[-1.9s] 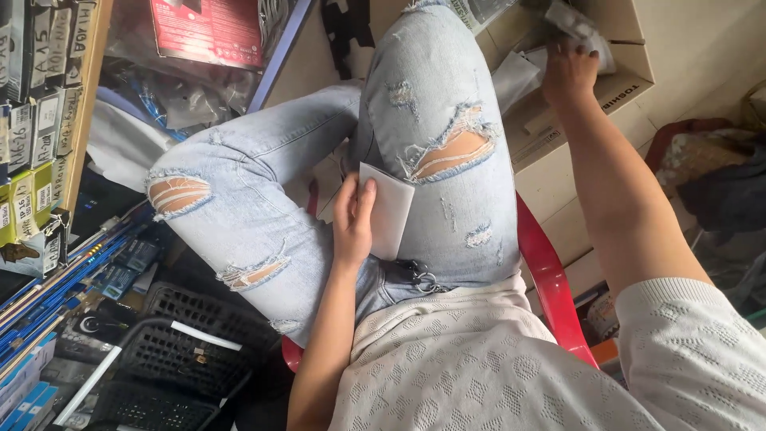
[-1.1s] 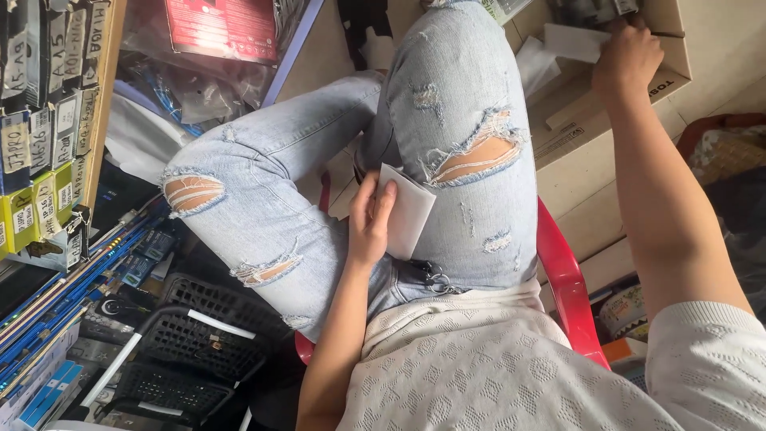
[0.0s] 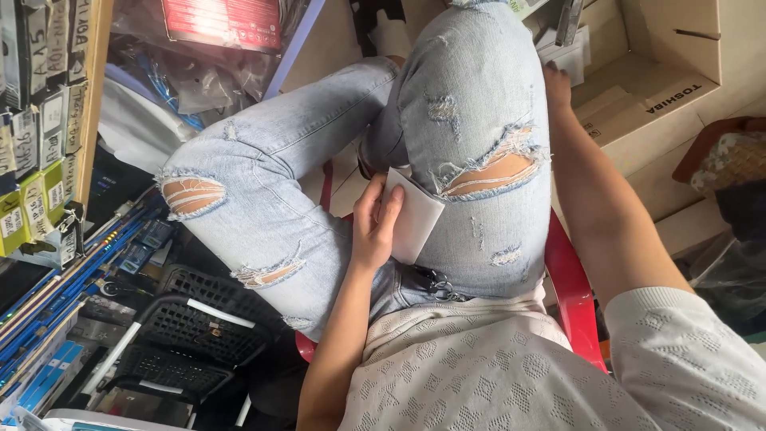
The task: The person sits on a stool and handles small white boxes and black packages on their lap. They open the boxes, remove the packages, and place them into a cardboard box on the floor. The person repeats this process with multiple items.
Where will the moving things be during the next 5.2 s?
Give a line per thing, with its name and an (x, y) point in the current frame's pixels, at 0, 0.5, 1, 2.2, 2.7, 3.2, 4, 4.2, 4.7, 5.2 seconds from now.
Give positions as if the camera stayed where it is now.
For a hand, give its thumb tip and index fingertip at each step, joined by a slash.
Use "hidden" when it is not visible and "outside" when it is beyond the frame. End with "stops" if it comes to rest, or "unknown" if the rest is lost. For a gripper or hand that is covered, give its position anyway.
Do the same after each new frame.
thin bunch of white sleeves: (413, 217) (415, 217) (414, 215) (395, 221) (436, 266) hidden hidden hidden hidden hidden
thick stack of white sleeves: (567, 57) (578, 60) (582, 56) (702, 34) (453, 300) (423, 297) (376, 236) (375, 236) (378, 230) (382, 230)
silver anti-static screen protector box: (569, 20) (569, 20) (569, 20) (569, 20) (569, 20) (569, 20) (569, 20) (569, 20) (527, 27) (564, 43)
left hand: (399, 190)/(410, 189) (401, 191)/(411, 188) (399, 190)/(410, 183) (369, 199)/(382, 189) (408, 277)/(440, 257) (394, 338)/(433, 327) (358, 248)/(391, 168) (362, 234)/(392, 177) (364, 223)/(395, 173) (370, 225)/(400, 174)
right hand: (538, 75)/(534, 67) (537, 79)/(542, 53) (544, 68)/(548, 40) (698, 83)/(729, 54) (468, 334)/(443, 297) (410, 315)/(397, 269) (555, 89)/(560, 84) (533, 85)/(546, 54) (518, 42)/(510, 27) (524, 50)/(556, 10)

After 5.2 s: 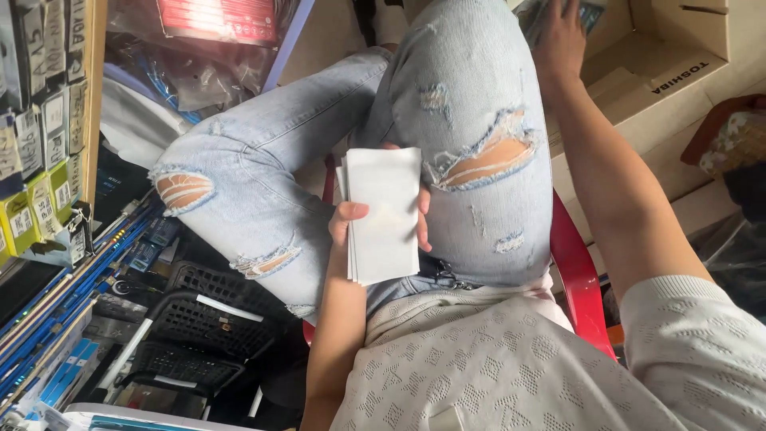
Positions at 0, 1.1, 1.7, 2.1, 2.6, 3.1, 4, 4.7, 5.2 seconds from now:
thick stack of white sleeves: (382, 214) (164, 300) (151, 289) (154, 283) (168, 267) (194, 233) (209, 206) hidden hidden
silver anti-static screen protector box: (563, 17) (178, 365) (162, 388) (154, 396) (156, 387) (164, 360) (152, 362) (144, 368) (143, 371)
left hand: (369, 209)/(397, 156) (151, 302)/(150, 259) (123, 300)/(125, 257) (130, 288)/(110, 250) (184, 268)/(127, 240) (212, 247)/(206, 210) (225, 227)/(236, 196) (227, 227)/(203, 198) (216, 226)/(196, 198)
right hand: (523, 29)/outside (295, 251)/(252, 193) (298, 266)/(253, 201) (294, 273)/(249, 205) (284, 265)/(251, 192) (278, 245)/(243, 168) (273, 234)/(236, 161) (271, 228)/(233, 160) (268, 238)/(235, 162)

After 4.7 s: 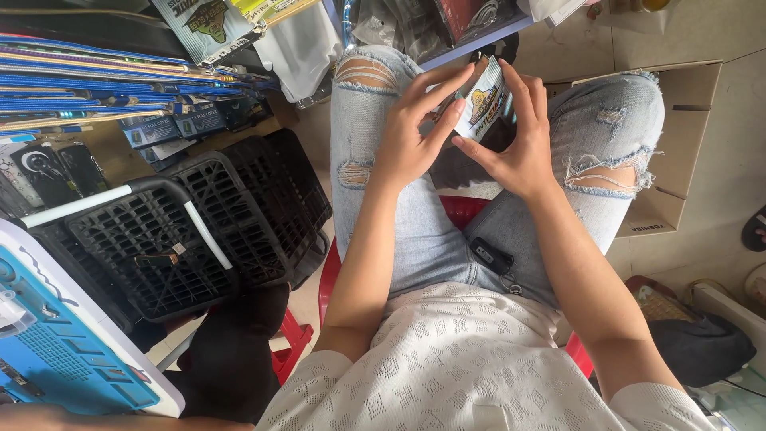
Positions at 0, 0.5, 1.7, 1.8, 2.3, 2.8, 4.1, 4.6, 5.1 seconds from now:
silver anti-static screen protector box: (481, 115) (477, 117) (484, 147) (486, 145) (487, 144) (493, 146) (488, 151) (481, 122) (474, 72)
left hand: (460, 103)/(471, 69) (454, 96)/(463, 66) (463, 100)/(469, 88) (459, 99)/(477, 79) (455, 95)/(476, 70) (471, 105)/(495, 83) (488, 120)/(485, 106) (478, 113)/(466, 96) (442, 84)/(403, 44)
right hand: (455, 135)/(501, 62) (450, 140)/(499, 65) (507, 100)/(506, 79) (508, 100)/(512, 74) (509, 102)/(516, 73) (515, 100)/(516, 77) (512, 98)/(509, 70) (535, 79)/(508, 80) (523, 82)/(518, 82)

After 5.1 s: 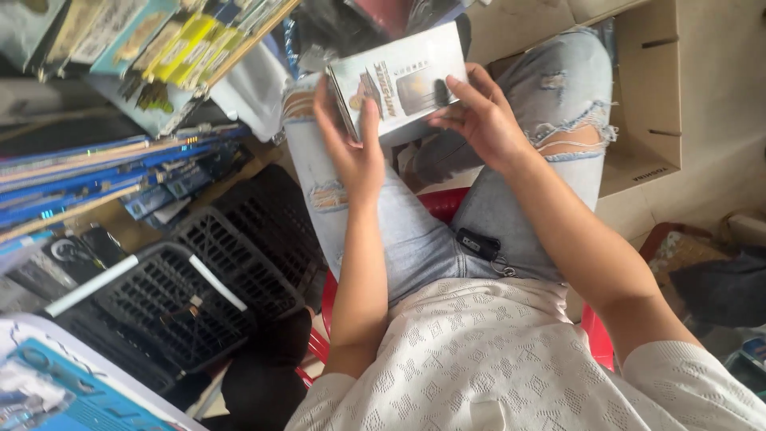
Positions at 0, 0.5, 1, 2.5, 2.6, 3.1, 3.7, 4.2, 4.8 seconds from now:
silver anti-static screen protector box: (400, 83) (567, 48) (600, 148) hidden hidden hidden hidden hidden hidden
silver anti-static screen protector box: (144, 102) (144, 102) (144, 102) (144, 102) (144, 102) (144, 102) (155, 107) (199, 171) (419, 82)
left hand: (369, 103)/(325, 76) (463, 141)/(451, 110) (398, 168)/(391, 150) (282, 200)/(268, 181) (254, 179)/(245, 160) (136, 131)/(196, 115) (162, 119)/(206, 122) (222, 213)/(231, 200) (397, 162)/(414, 182)
right hand: (450, 78)/(449, 78) (640, 8)/(643, 5) (623, 133)/(611, 140) (587, 186)/(577, 189) (598, 204)/(583, 203) (595, 236)/(586, 246) (590, 243)/(588, 243) (586, 249)/(582, 243) (635, 158)/(653, 143)

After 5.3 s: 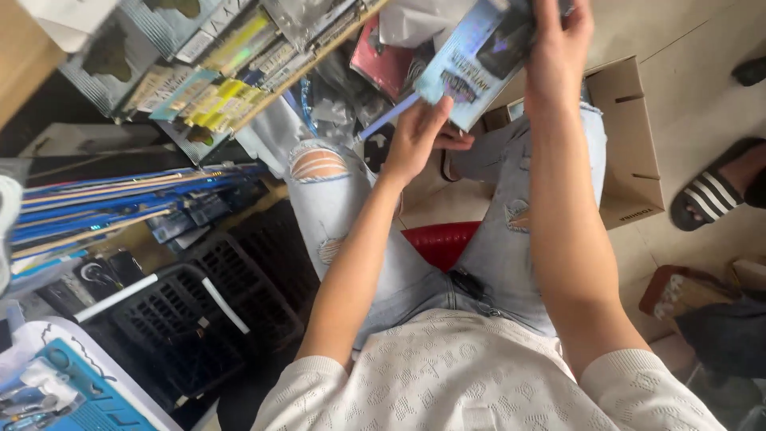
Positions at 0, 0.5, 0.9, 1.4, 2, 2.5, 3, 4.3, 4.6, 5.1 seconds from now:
silver anti-static screen protector box: (479, 57) (505, 44) (498, 52) (475, 65) (534, 38) (615, 23) (664, 3) (492, 28) (560, 7) (596, 146)
stack of white screen protector sleeves: hidden hidden hidden hidden (445, 84) (469, 66) (491, 84) (455, 105) (437, 110) (430, 123)
left hand: (451, 107)/(452, 119) (437, 95)/(441, 100) (432, 99)/(438, 90) (428, 94)/(448, 89) (429, 85)/(437, 76) (433, 84)/(428, 72) (441, 94)/(443, 69) (411, 93)/(434, 80) (396, 90)/(420, 71) (394, 104)/(418, 85)
right hand: outside outside outside (470, 31)/(491, 15) outside (713, 5)/outside (717, 7)/outside outside outside (608, 148)/(605, 142)

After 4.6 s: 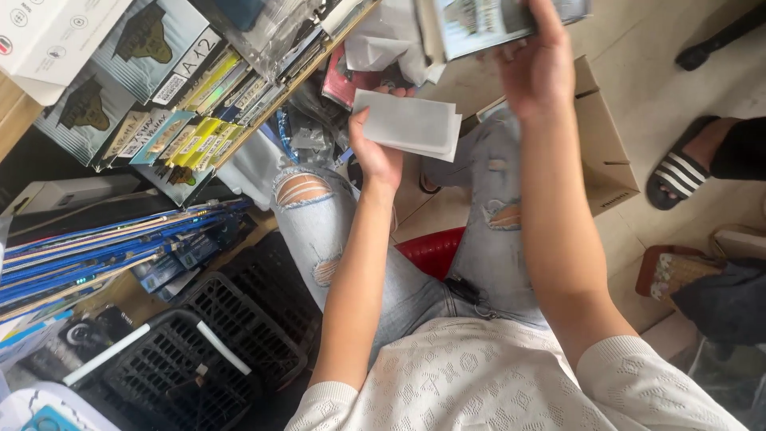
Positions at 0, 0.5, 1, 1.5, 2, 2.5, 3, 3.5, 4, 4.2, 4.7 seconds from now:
silver anti-static screen protector box: (503, 19) (563, 147) (559, 156) (569, 132) (572, 135) (578, 139) (573, 155) (575, 146) (570, 131) stops
stack of white screen protector sleeves: (407, 125) (402, 137) (412, 131) (416, 133) (416, 135) (421, 133) (412, 145) (414, 143) (420, 133) (418, 132) (408, 140)
left hand: (366, 111)/(386, 91) (365, 123)/(386, 103) (379, 114)/(398, 98) (385, 110)/(400, 95) (387, 113)/(400, 97) (391, 111)/(406, 96) (375, 119)/(399, 107) (381, 119)/(404, 108) (389, 111)/(410, 103) (388, 111)/(409, 101) (351, 106)/(400, 101)
right hand: outside/(526, 4) (574, 142)/(569, 136) (566, 163)/(555, 168) (583, 148)/(573, 156) (562, 151)/(573, 147) (573, 153)/(595, 163) (582, 149)/(611, 152) (568, 149)/(592, 149) (571, 145)/(583, 141) (572, 143)/(603, 137) (619, 30)/(613, 27)

